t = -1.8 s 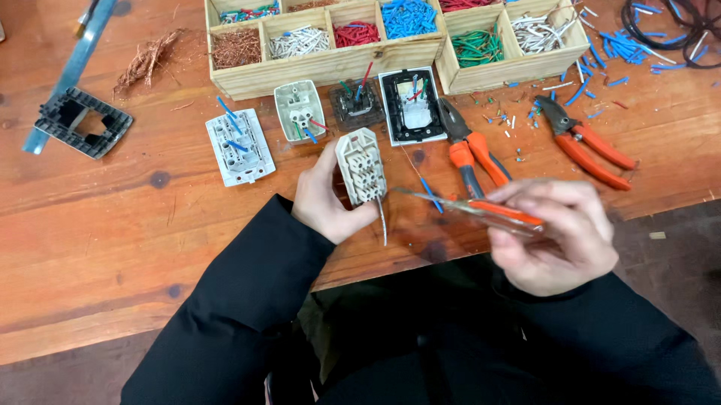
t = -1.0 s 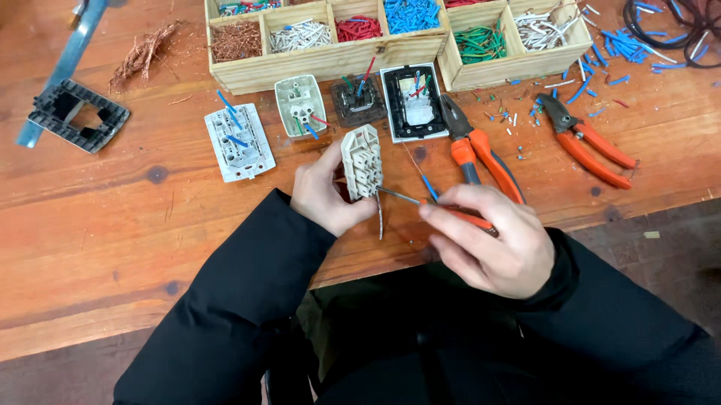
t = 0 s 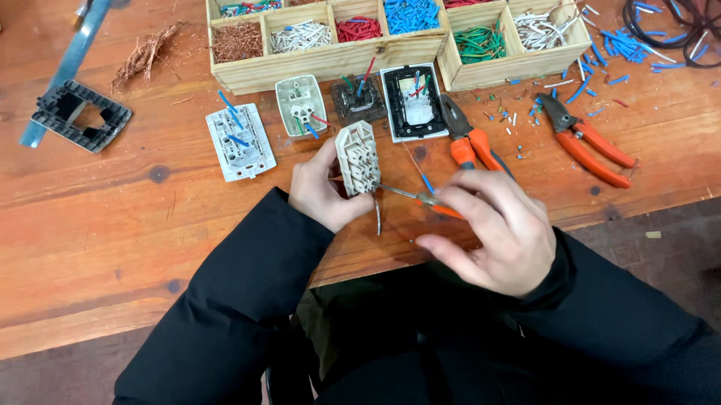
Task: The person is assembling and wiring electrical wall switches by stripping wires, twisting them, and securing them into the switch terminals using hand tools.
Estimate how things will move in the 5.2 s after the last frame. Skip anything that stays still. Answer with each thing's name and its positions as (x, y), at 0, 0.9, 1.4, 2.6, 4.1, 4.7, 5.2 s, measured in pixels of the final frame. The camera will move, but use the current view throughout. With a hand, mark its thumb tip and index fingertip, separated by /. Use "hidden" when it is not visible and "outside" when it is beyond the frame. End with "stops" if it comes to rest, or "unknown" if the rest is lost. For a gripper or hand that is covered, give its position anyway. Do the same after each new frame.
orange-handled screwdriver: (437, 205) (443, 197) (439, 201) (434, 197) (434, 185) (442, 175) (539, 144)
right hand: (430, 225)/(434, 198) (451, 204)/(462, 188) (429, 224)/(422, 204) (438, 213)/(443, 198) (433, 209)/(438, 183) (448, 193)/(462, 169) (536, 167)/(551, 155)

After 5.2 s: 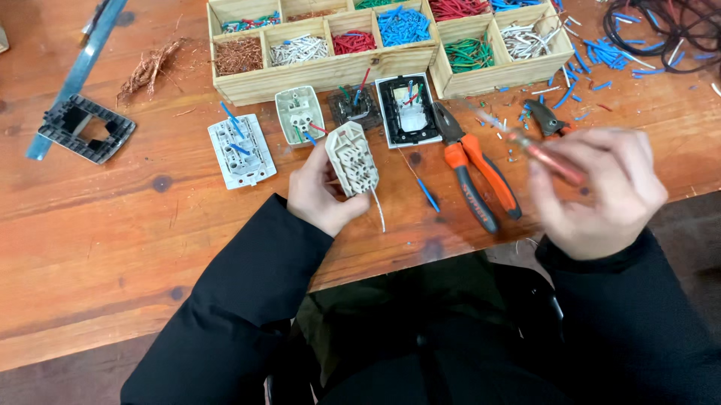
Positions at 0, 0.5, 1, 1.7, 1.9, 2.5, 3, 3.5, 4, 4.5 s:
white triple switch module: (351, 160) (351, 157) (354, 156) (331, 148) (358, 179) (348, 192) stops
short white wire with stripped end: (377, 207) (386, 199) (385, 186) (412, 194) (427, 194) (424, 205) (433, 210) (437, 213) (439, 226) (441, 205)
left hand: (367, 191)/(351, 132) (370, 189)/(333, 125) (360, 179)/(335, 125) (341, 160)/(312, 112) (367, 187)/(359, 160) (396, 202)/(388, 174) (421, 218)/(426, 214) (419, 229)/(424, 225) (442, 226)/(440, 210) (441, 211)/(440, 211)
right hand: (526, 167)/(539, 155) (522, 162)/(535, 158) (388, 195)/(393, 181) (414, 210)/(427, 216) (432, 200)/(431, 207) (422, 213)/(420, 217) (439, 200)/(434, 193) (469, 180)/(464, 184) (463, 181)/(460, 181) (452, 186)/(449, 182)

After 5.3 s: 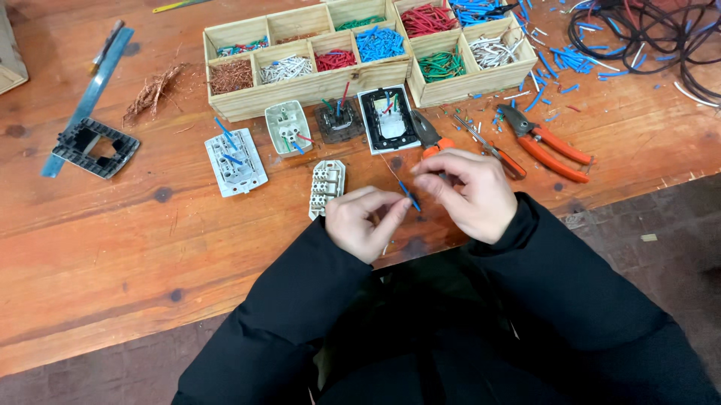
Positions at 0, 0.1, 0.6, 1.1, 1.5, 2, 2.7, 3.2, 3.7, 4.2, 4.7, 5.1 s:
white triple switch module: (327, 189) (327, 189) (327, 189) (327, 189) (327, 189) (327, 189) (327, 189) (330, 194) (343, 206) (340, 233) (337, 218) (343, 207)
short white wire with stripped end: (403, 205) (391, 216) (389, 203) (380, 202) (374, 206) (376, 187) (383, 192) stops
short blue wire with stripped end: (401, 183) (401, 183) (396, 185) (388, 197) (385, 201) (384, 191) stops
left hand: (408, 201)/(407, 207) (398, 196)/(399, 198) (395, 217)/(393, 205) (397, 238)/(382, 204) (392, 244)/(375, 214) (386, 225)/(376, 195) (342, 206)/(313, 162) (348, 211)/(321, 169) (358, 207)/(331, 159) (353, 217)/(331, 165) (366, 221)/(326, 165) (353, 208)/(315, 165)
right hand: (418, 172)/(420, 176) (410, 184)/(410, 176) (402, 199)/(405, 192) (394, 208)/(389, 199) (390, 214)/(384, 204) (389, 201)/(384, 192) (374, 225)/(372, 214) (371, 234)/(371, 222) (362, 211)/(366, 195) (358, 231)/(365, 216) (354, 223)/(360, 207) (366, 208)/(362, 195)

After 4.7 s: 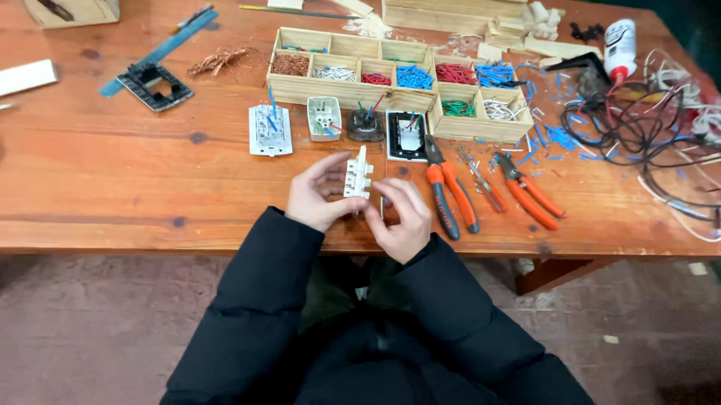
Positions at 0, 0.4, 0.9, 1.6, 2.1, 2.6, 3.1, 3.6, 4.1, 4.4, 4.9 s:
white triple switch module: (358, 177) (363, 172) (358, 180) (362, 187) (472, 226) stops
longer white insulated wire: (665, 202) (665, 202) (665, 202) (665, 202) (665, 202) (665, 202) (665, 202) (665, 202) (665, 202) (665, 202) (709, 170)
left hand: (371, 209)/(351, 153) (363, 194)/(342, 149) (367, 200)/(340, 162) (364, 201)/(347, 169) (382, 202)/(376, 185) (504, 206)/(502, 189) (505, 214)/(518, 182) (503, 206)/(514, 182) (540, 232)/(547, 210) (551, 232)/(566, 213) (533, 238)/(558, 213)
right hand: (363, 199)/(373, 186) (377, 192)/(376, 179) (380, 195)/(374, 178) (382, 200)/(373, 188) (474, 224)/(467, 219) (590, 223)/(583, 221) (598, 231)/(595, 226) (595, 238)/(594, 234) (705, 239)/(703, 237) (666, 233)/(674, 223) (649, 221)/(644, 214)

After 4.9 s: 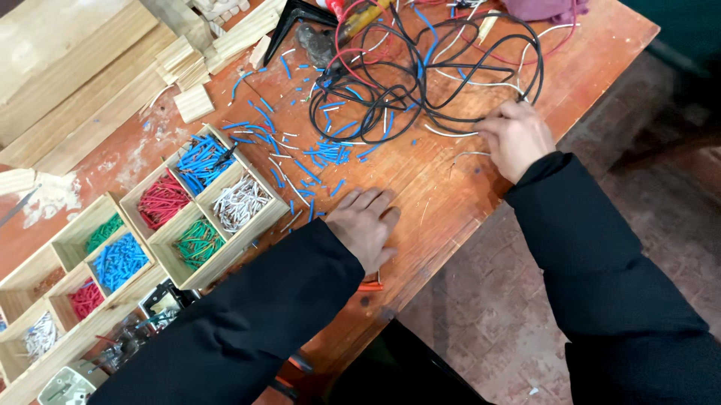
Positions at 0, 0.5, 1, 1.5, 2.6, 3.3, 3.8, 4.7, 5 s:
longer white insulated wire: (464, 134) (464, 154) outside outside outside outside outside outside outside
left hand: (392, 252)/(395, 211) (391, 244)/(386, 214) (305, 398)/(311, 389) outside outside outside outside outside outside
right hand: (484, 131)/(476, 127) (493, 128)/(490, 135) (345, 346)/(342, 348) (321, 389)/(324, 388) outside (300, 330)/(293, 327) (352, 230)/(348, 204) (290, 286)/(292, 267) (267, 326)/(263, 286)

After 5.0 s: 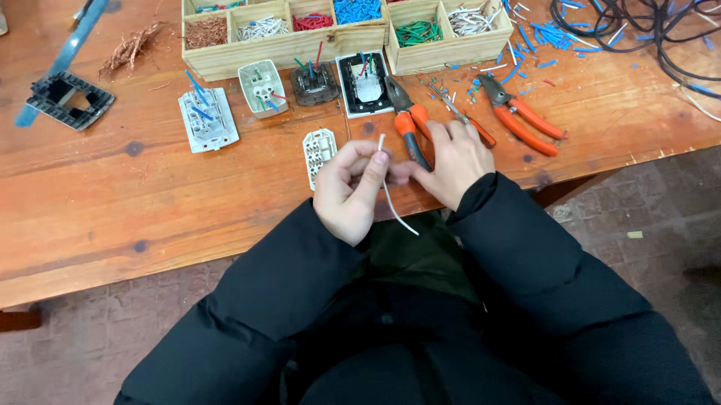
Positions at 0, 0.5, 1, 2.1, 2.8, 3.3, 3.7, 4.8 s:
longer white insulated wire: (386, 191) (384, 173) (404, 174) (376, 134) (386, 136) (393, 138) (398, 132) (412, 97)
orange and grey combination pliers: (412, 120) (465, 170) (473, 180) (427, 44) (427, 41) (433, 67) (442, 93) (430, 103)
left hand: (382, 153)/(392, 157) (406, 161)/(409, 164) (424, 167)/(430, 168) (403, 146)/(413, 151) (406, 143)/(420, 150) (398, 134)/(414, 136) (400, 133)/(413, 134) (412, 99)/(426, 92)
right hand: (409, 164)/(427, 128) (443, 211)/(433, 162) (445, 201)/(431, 157) (423, 132)/(438, 114) (423, 118)/(437, 133) (431, 117)/(421, 125) (451, 143)/(440, 134) (510, 160)/(539, 124)

